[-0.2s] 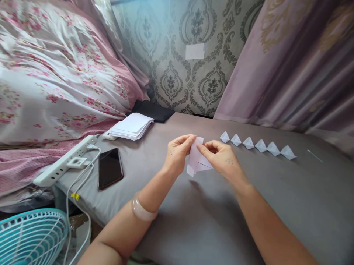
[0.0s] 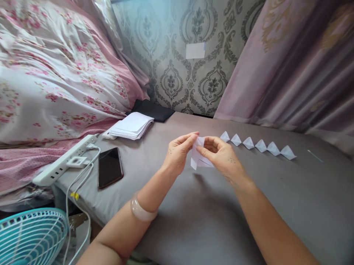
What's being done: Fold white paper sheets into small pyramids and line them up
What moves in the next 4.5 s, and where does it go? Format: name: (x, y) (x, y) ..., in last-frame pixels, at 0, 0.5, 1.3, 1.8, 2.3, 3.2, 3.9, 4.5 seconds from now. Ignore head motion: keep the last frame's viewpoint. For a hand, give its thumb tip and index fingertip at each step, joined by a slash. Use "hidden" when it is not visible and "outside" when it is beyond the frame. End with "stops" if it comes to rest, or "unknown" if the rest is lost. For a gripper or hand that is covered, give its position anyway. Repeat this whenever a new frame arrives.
folded white paper sheet: (199, 155) (197, 160) (201, 156) (199, 156) (195, 158) (197, 160) (203, 159) (205, 163)
left hand: (197, 136)/(198, 137) (197, 137)/(197, 139) (200, 140)/(199, 140) (200, 139)/(199, 141) (198, 139)/(197, 142) (199, 140)/(200, 137) (201, 142)/(200, 140) (204, 144)/(202, 145)
right hand: (197, 147)/(199, 142) (196, 147)/(195, 150) (201, 141)/(202, 139) (199, 143)/(199, 137) (199, 145)/(196, 139) (203, 153)/(194, 133) (206, 141)/(201, 141) (202, 146)/(200, 147)

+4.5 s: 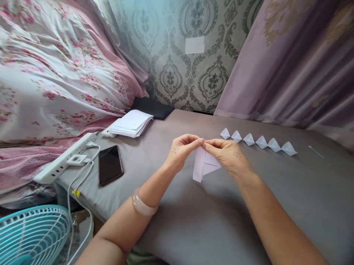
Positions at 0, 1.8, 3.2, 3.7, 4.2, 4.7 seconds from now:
folded white paper sheet: (204, 160) (219, 175) (223, 150) (212, 155) (203, 161) (201, 161)
left hand: (203, 140)/(201, 142) (208, 159)/(215, 159) (215, 151)/(213, 143) (209, 140)/(207, 141) (202, 144)/(202, 143) (203, 146)/(203, 142)
right hand: (201, 143)/(199, 144) (208, 158)/(210, 160) (221, 143)/(223, 138) (216, 145)/(216, 142) (206, 149)/(201, 140) (205, 149)/(202, 139)

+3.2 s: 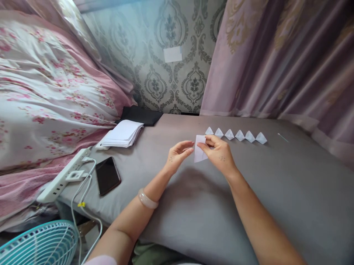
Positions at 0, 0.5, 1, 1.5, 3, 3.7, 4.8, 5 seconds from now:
folded white paper sheet: (200, 149) (192, 154) (186, 160) (185, 160) (184, 159) (188, 160) stops
left hand: (194, 150)/(193, 144) (188, 142)/(188, 143) (184, 146)/(185, 144) (185, 147)/(185, 143) (184, 147)/(185, 142) (188, 149)/(191, 145) stops
right hand: (198, 143)/(199, 139) (193, 145)/(194, 143) (187, 150)/(183, 143) (186, 150)/(184, 141) (186, 150)/(182, 142) (189, 147)/(188, 146) stops

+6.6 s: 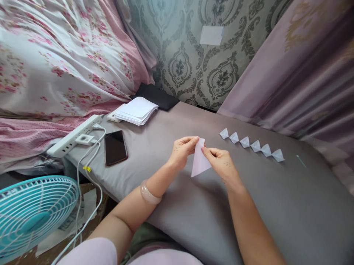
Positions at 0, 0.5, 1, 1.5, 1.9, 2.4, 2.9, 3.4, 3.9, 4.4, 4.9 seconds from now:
left hand: (200, 138)/(202, 141) (201, 140)/(201, 142) (206, 145)/(204, 144) (205, 144)/(206, 144) (203, 142)/(204, 143) (205, 143)/(205, 143) (206, 144)/(207, 145) (204, 141)/(204, 143) (205, 142)/(203, 143) (203, 142)/(201, 143) (201, 141)/(199, 144)
right hand: (201, 148)/(200, 156) (205, 151)/(203, 146) (203, 147)/(202, 147) (211, 143)/(211, 140) (205, 145)/(205, 145) (207, 144)/(205, 144) (208, 146)/(205, 146) (205, 144)/(211, 142) (204, 145)/(204, 143) (203, 146)/(201, 141) (203, 148)/(199, 140)

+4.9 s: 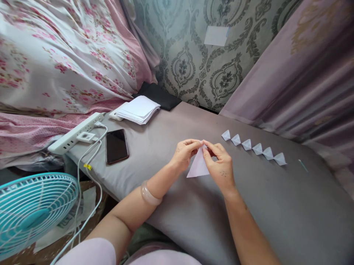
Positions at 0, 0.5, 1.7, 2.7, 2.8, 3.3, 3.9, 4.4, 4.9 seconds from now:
folded white paper sheet: (199, 163) (200, 164) (206, 168) (210, 172) (210, 172) (212, 172) (221, 167) (223, 169) (214, 154)
left hand: (204, 143)/(202, 145) (205, 144)/(204, 145) (217, 154)/(212, 152) (217, 154)/(211, 156) (216, 154)/(211, 156) (216, 154)/(213, 156) (222, 163)/(220, 161) (224, 170)/(223, 166) (209, 159)/(211, 158)
right hand: (206, 149)/(202, 141) (207, 151)/(201, 140) (215, 153)/(210, 155) (214, 157)/(211, 160) (214, 157)/(211, 160) (217, 159)/(214, 159) (230, 157)/(226, 159) (230, 157)/(227, 159) (213, 158)/(223, 149)

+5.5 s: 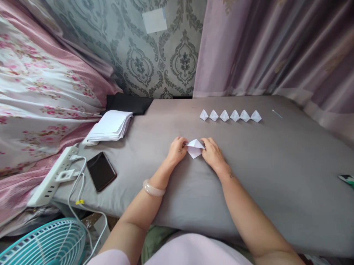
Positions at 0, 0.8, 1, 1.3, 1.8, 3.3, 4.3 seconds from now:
right hand: (204, 147)/(199, 141) (206, 151)/(197, 143) (208, 148)/(201, 143) (203, 147)/(202, 146) (203, 148)/(195, 144) (193, 153)/(193, 143) (192, 155)/(193, 143)

